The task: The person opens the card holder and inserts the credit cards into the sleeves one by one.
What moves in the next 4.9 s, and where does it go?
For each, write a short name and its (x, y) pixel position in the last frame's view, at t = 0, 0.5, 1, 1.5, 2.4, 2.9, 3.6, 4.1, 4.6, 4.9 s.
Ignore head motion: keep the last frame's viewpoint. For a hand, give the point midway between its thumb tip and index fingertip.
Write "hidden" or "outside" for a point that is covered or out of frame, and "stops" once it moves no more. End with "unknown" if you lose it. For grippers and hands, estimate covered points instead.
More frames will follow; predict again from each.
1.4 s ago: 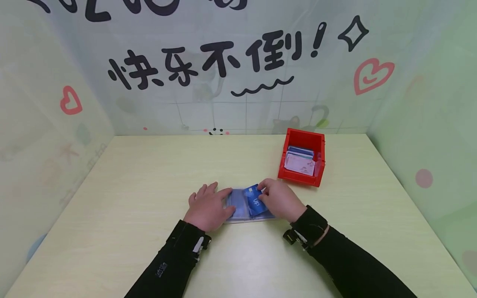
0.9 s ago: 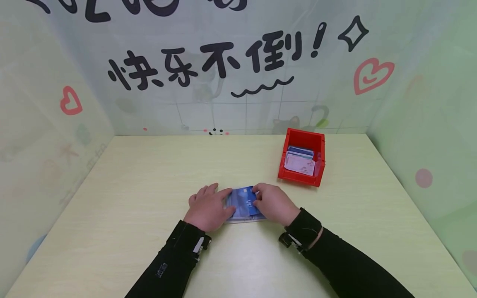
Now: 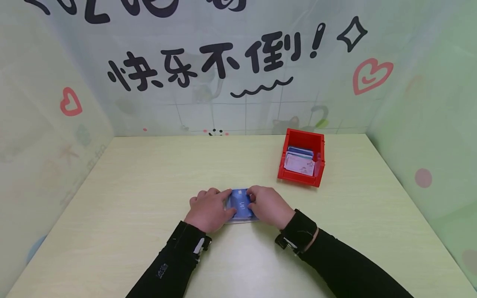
left hand: (231, 199) (231, 198) (229, 196) (229, 193) (238, 189) (249, 198) stops
right hand: (243, 198) (243, 199) (262, 195) (264, 200) (261, 198) (258, 196) (256, 200) (253, 201) stops

